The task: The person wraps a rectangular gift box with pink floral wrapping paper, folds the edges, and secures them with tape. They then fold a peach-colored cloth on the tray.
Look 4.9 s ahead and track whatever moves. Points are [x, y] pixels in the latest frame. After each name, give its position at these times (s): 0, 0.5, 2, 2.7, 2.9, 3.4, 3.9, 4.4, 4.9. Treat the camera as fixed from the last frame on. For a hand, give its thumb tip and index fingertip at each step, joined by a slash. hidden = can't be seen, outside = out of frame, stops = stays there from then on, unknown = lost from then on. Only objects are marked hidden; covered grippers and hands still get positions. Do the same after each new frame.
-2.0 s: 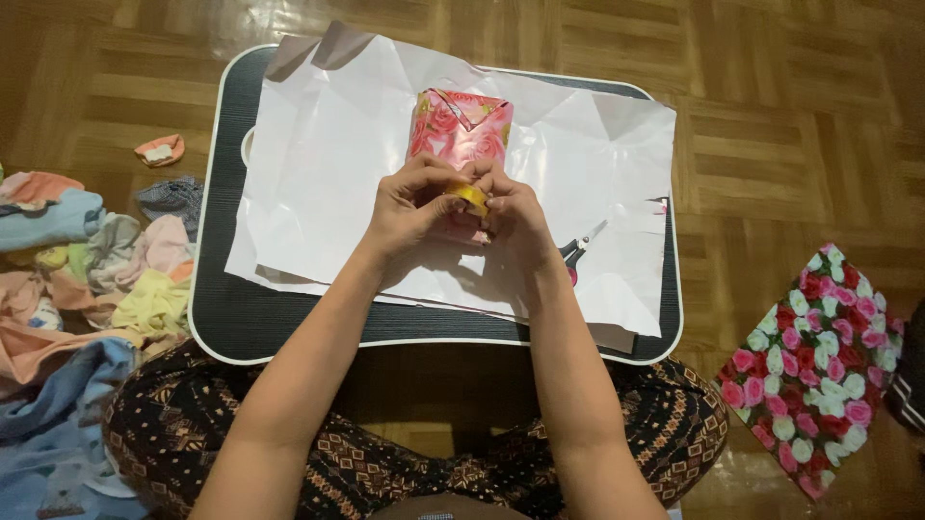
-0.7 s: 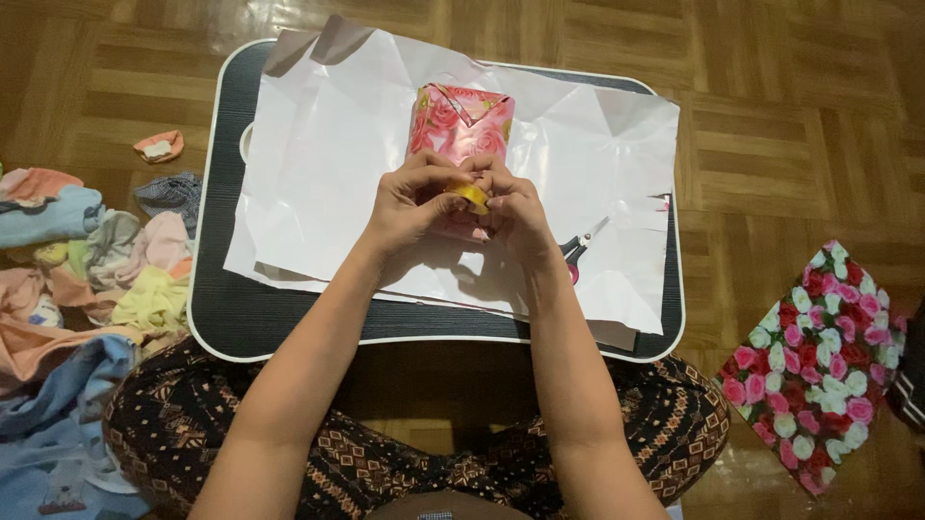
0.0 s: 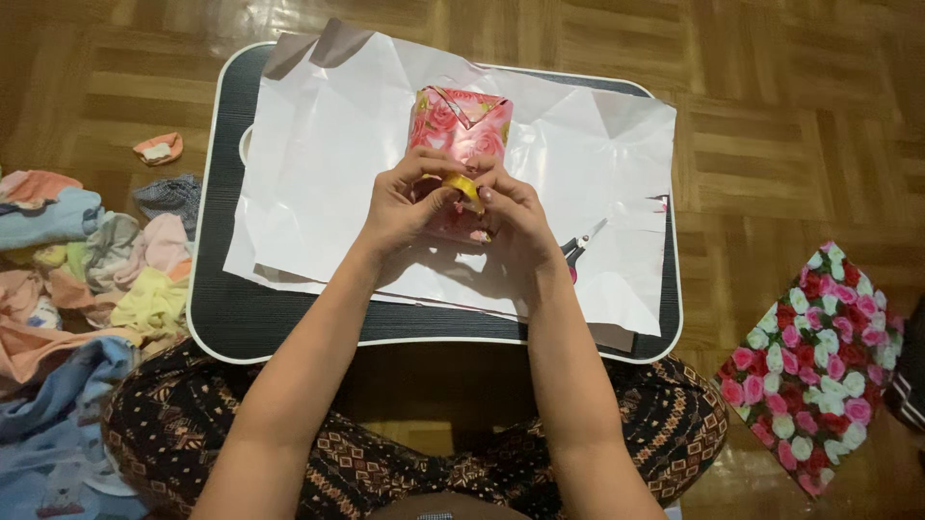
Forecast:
left hand: [458, 191]/[463, 172] [455, 187]/[459, 163] [452, 180]/[463, 153] [447, 184]/[459, 158] [446, 184]/[462, 156] [449, 186]/[463, 163] [445, 197]/[462, 170] stops
right hand: [481, 190]/[472, 198] [490, 202]/[470, 197] [469, 202]/[466, 191] [463, 210]/[461, 201] [464, 207]/[462, 200] [467, 204]/[465, 202] [467, 202]/[462, 204] [471, 189]/[475, 205] [494, 170]/[474, 194]

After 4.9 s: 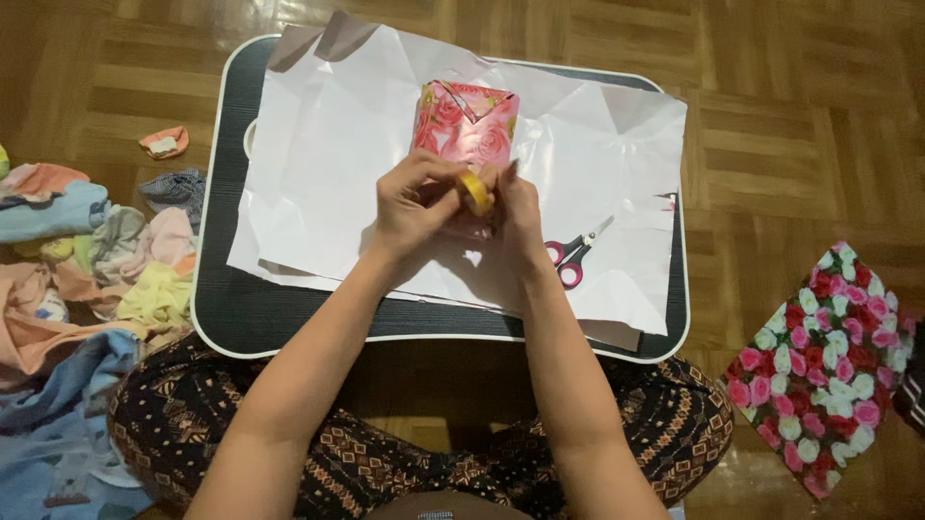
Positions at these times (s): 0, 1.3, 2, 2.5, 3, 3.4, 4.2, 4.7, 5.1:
yellow tape roll: [473, 192] [463, 171] [461, 173] [455, 169] [466, 183] stops
left hand: [458, 190]/[464, 173] [451, 185]/[448, 177] [445, 167]/[448, 155] [452, 165]/[460, 121] [455, 186]/[467, 167] stops
right hand: [498, 167]/[478, 192] [463, 194]/[461, 185] [464, 196]/[463, 187] [473, 188]/[460, 177] [491, 185]/[473, 174] [490, 189]/[474, 181] [493, 198]/[474, 191] [489, 192]/[476, 191] [488, 189]/[476, 188]

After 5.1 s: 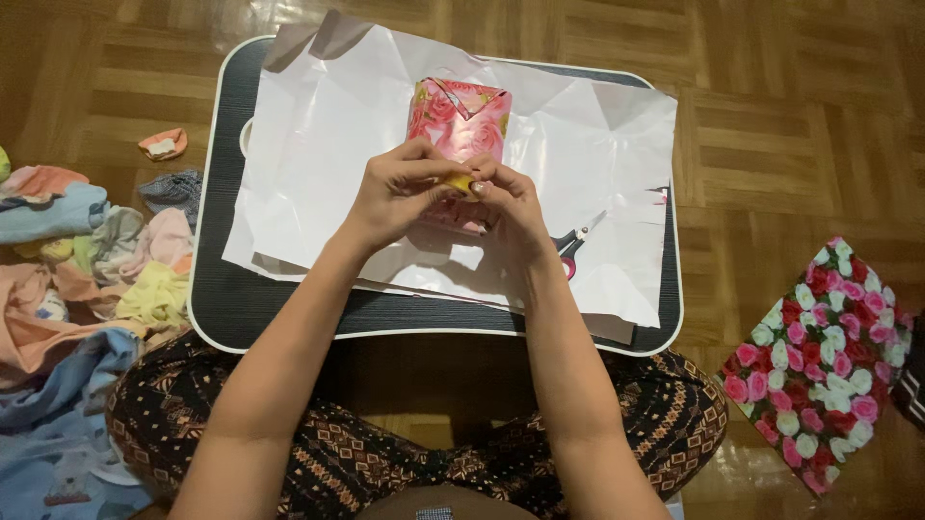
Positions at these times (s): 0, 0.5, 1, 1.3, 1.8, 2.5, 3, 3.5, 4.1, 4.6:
left hand: [451, 188]/[463, 166] [438, 177]/[431, 166] [431, 174]/[438, 179] [437, 176]/[445, 180] [443, 180]/[444, 184] [439, 179]/[453, 157] [448, 183]/[470, 158] [446, 182]/[468, 161] [453, 178]/[461, 155] [456, 180]/[468, 154]
right hand: [481, 185]/[469, 185] [464, 183]/[459, 166] [461, 183]/[454, 165] [467, 181]/[460, 167] [464, 186]/[458, 170] [475, 177]/[463, 170] [480, 179]/[477, 189] [477, 177]/[457, 181] [483, 190]/[455, 192] [489, 193]/[458, 167]

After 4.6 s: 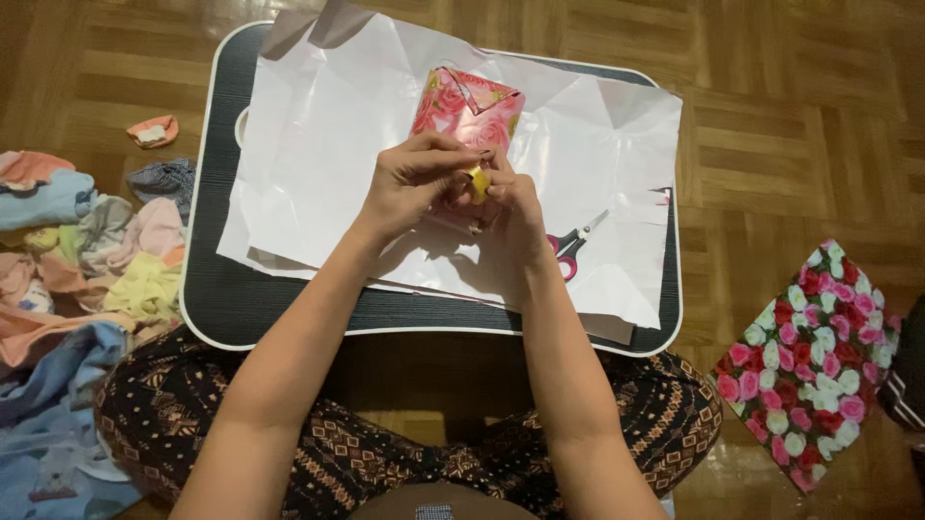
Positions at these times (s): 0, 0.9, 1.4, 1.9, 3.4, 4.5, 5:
yellow tape roll: [476, 183] [470, 178] [467, 173] [458, 159] [461, 159] stops
pink and black scissors: [575, 240] [575, 240] [575, 240] [575, 240] [552, 198] [517, 215] [481, 195]
left hand: [461, 178]/[476, 152] [462, 173]/[470, 152] [454, 165]/[461, 155] [467, 184]/[460, 133] [471, 183]/[464, 127] [458, 181]/[463, 131] [459, 178]/[469, 124]
right hand: [496, 192]/[465, 165] [489, 177]/[462, 167] [483, 172]/[466, 162] [486, 164]/[477, 159] [548, 187]/[547, 157] [500, 198]/[489, 171] [483, 200]/[491, 138]

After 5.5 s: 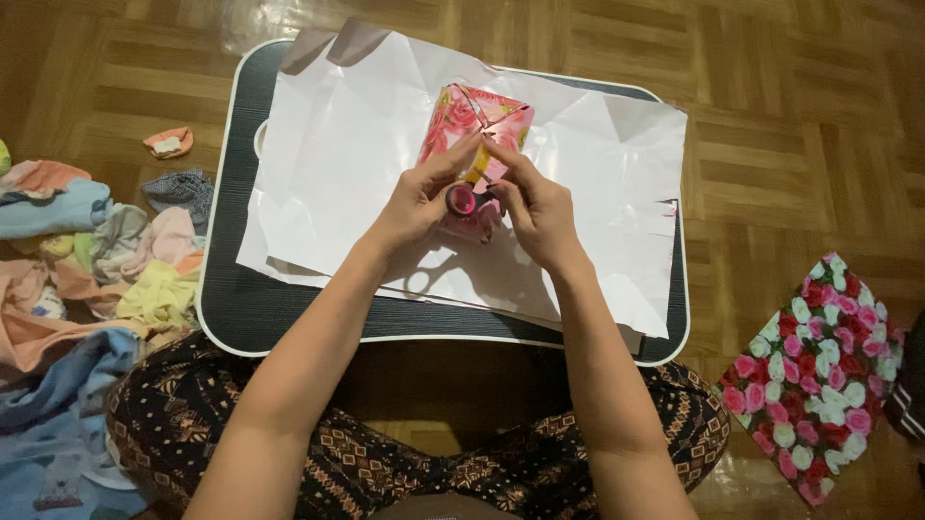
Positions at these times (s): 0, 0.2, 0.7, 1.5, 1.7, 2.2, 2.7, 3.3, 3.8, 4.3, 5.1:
right hand: [498, 182]/[490, 142] [503, 176]/[494, 147] [493, 188]/[489, 150] [495, 181]/[486, 156] [491, 186]/[483, 157] [494, 185]/[484, 158] [494, 182]/[487, 154] [484, 202]/[485, 152] [484, 194]/[484, 162] [488, 191]/[482, 163] [492, 180]/[486, 159]

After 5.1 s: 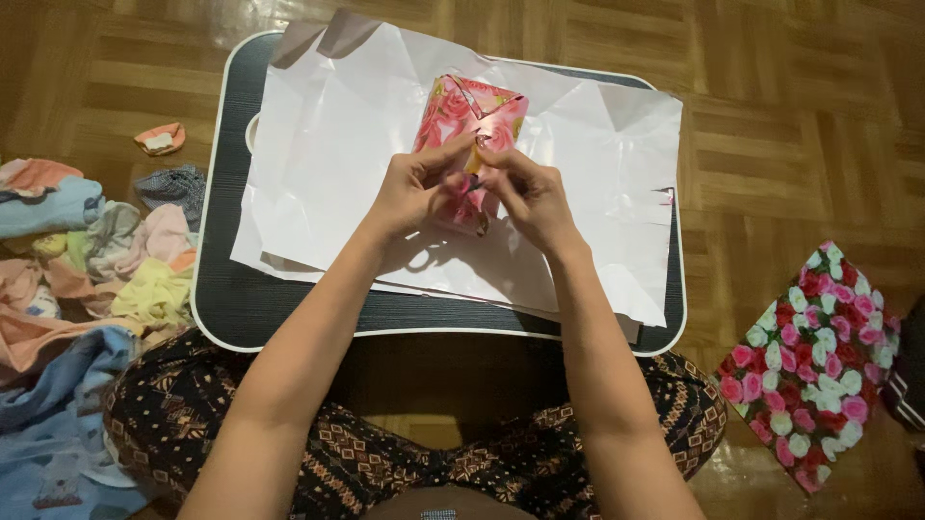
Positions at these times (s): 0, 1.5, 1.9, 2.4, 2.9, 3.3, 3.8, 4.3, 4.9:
yellow tape roll: [471, 162] [471, 169] [472, 168] [478, 166] [482, 149] [498, 167] [503, 179] [484, 169] [488, 158]
pink and black scissors: [473, 185] [583, 198] stops
left hand: [472, 185]/[476, 131] [474, 190]/[473, 146] [473, 190]/[469, 144] [480, 189]/[478, 139] [451, 161]/[467, 123] [435, 136]/[457, 115] [426, 129]/[452, 113] [423, 128]/[451, 112] [444, 184]/[445, 158]
right hand: [489, 176]/[483, 155] [501, 186]/[486, 158] [491, 194]/[485, 164] [497, 168]/[497, 146] [494, 153]/[492, 143] [501, 180]/[513, 169] [499, 195]/[528, 186] [449, 222]/[460, 193] [456, 199]/[472, 187]

